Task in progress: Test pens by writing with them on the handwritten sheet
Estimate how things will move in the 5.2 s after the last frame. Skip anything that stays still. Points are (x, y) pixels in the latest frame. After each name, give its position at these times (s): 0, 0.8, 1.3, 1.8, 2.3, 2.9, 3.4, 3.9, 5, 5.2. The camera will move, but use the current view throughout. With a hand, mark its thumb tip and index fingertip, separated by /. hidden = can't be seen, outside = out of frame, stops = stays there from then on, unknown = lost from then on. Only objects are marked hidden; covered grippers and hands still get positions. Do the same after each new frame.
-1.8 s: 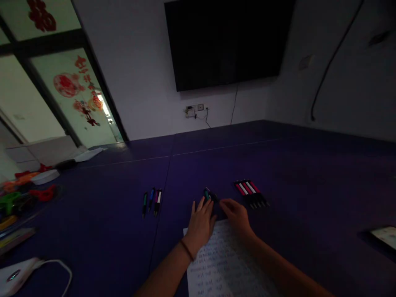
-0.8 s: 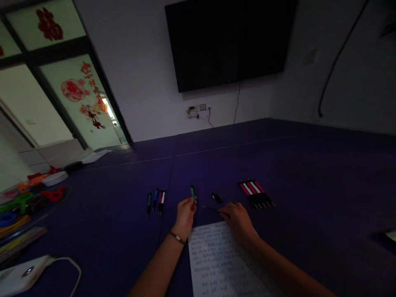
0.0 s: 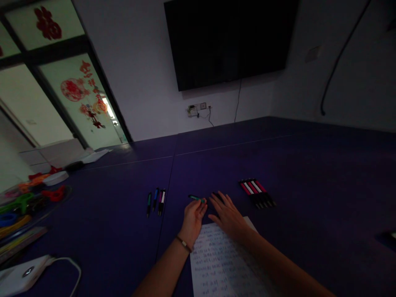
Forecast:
green pen barrel: (197, 198) (198, 198) (197, 198) (198, 198) (198, 198) (199, 200) (202, 201) (205, 203) (204, 203) (201, 201)
left hand: (200, 202)/(201, 202) (200, 201)/(200, 203) (201, 201)/(200, 202) (201, 202)/(199, 203) (202, 202)/(201, 203) (204, 203)/(204, 202) (208, 204)/(208, 205) (212, 207)/(212, 206) (211, 206)/(210, 206) (207, 204)/(205, 204)
right hand: (209, 216)/(208, 200) (214, 209)/(210, 204) (215, 210)/(207, 204) (218, 210)/(211, 213) (218, 207)/(213, 206) (222, 206)/(215, 205) stops

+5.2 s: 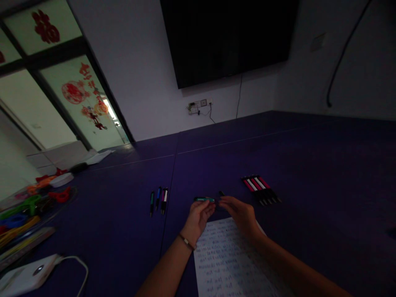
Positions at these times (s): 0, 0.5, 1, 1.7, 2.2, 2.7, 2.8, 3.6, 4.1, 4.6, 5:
green pen barrel: (204, 199) (199, 197) (199, 198) (197, 197) (197, 197) (200, 198) (203, 199) (202, 199) (190, 197) stops
left hand: (209, 202)/(208, 202) (201, 198)/(202, 200) (198, 198)/(201, 200) (198, 198)/(201, 198) (200, 198)/(201, 199) (203, 199)/(203, 200) (208, 201)/(208, 201) (207, 200)/(206, 201) (193, 198)/(192, 197) stops
right hand: (222, 203)/(220, 201) (225, 205)/(220, 201) (226, 208)/(218, 205) (226, 203)/(218, 199) (225, 204)/(218, 200) (224, 205)/(217, 201) (224, 206)/(217, 201) (226, 204)/(221, 196) (214, 218)/(207, 212) (219, 215)/(213, 218) (224, 204)/(219, 203)

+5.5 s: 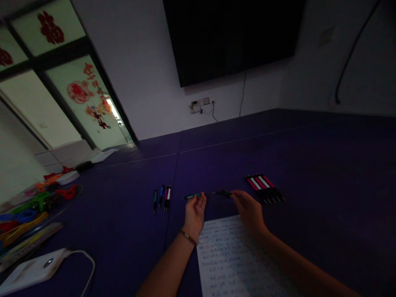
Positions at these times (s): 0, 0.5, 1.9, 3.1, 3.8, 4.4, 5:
green pen barrel: (194, 196) (194, 196) (204, 196) (204, 195) (199, 194) stops
dark lower pen tube: (223, 194) (222, 194) (220, 197) (219, 199) (214, 194) stops
left hand: (197, 197)/(196, 197) (198, 197)/(197, 197) (211, 199)/(209, 199) (210, 198)/(209, 198) (204, 196)/(202, 197) stops
right hand: (232, 197)/(230, 194) (232, 196)/(230, 194) (227, 200)/(227, 198) (225, 203)/(225, 204) (231, 198)/(225, 192) (231, 204)/(225, 208) (233, 199)/(227, 198)

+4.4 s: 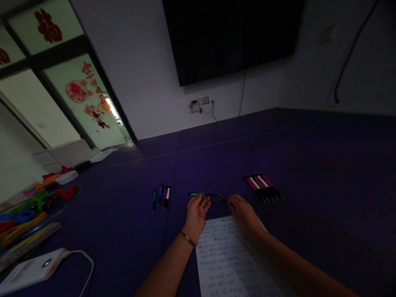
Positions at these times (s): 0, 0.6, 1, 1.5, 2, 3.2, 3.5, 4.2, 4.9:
black pen grip sleeve: (224, 193) (224, 195) (221, 196) (212, 194) (212, 194) (216, 196) (217, 198) stops
right hand: (230, 204)/(224, 207) (232, 199)/(226, 198) (229, 199)/(224, 199) (227, 200)/(223, 192) (229, 205)/(221, 205) (226, 200)/(222, 199) (226, 201)/(222, 200) (226, 200)/(225, 202) (226, 200)/(225, 208)

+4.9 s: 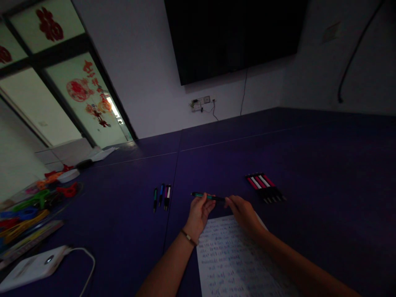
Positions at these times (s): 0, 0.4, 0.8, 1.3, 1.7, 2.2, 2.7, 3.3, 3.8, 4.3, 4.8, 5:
green pen barrel: (202, 196) (201, 195) (202, 196) (201, 195) (202, 196) (203, 196) (202, 195) (204, 194) (210, 198) stops
black pen grip sleeve: (218, 199) (218, 198) (219, 199) (218, 197) (218, 198) (219, 199) (218, 199) (214, 205) (218, 214) stops
left hand: (206, 193)/(207, 197) (205, 193)/(207, 196) (207, 194)/(209, 197) (206, 194)/(207, 197) (207, 194)/(207, 196) (207, 195)/(208, 197) (208, 196)/(206, 197) (208, 196)/(206, 196) (212, 199)/(203, 186) (214, 198)/(208, 186) stops
right hand: (227, 199)/(226, 207) (227, 199)/(225, 203) (228, 199)/(229, 209) (226, 201)/(224, 201) (225, 202)/(224, 202) (225, 203)/(224, 205) (224, 202)/(223, 206) (218, 212)/(214, 212) (223, 201)/(216, 207) (220, 212)/(214, 207) stops

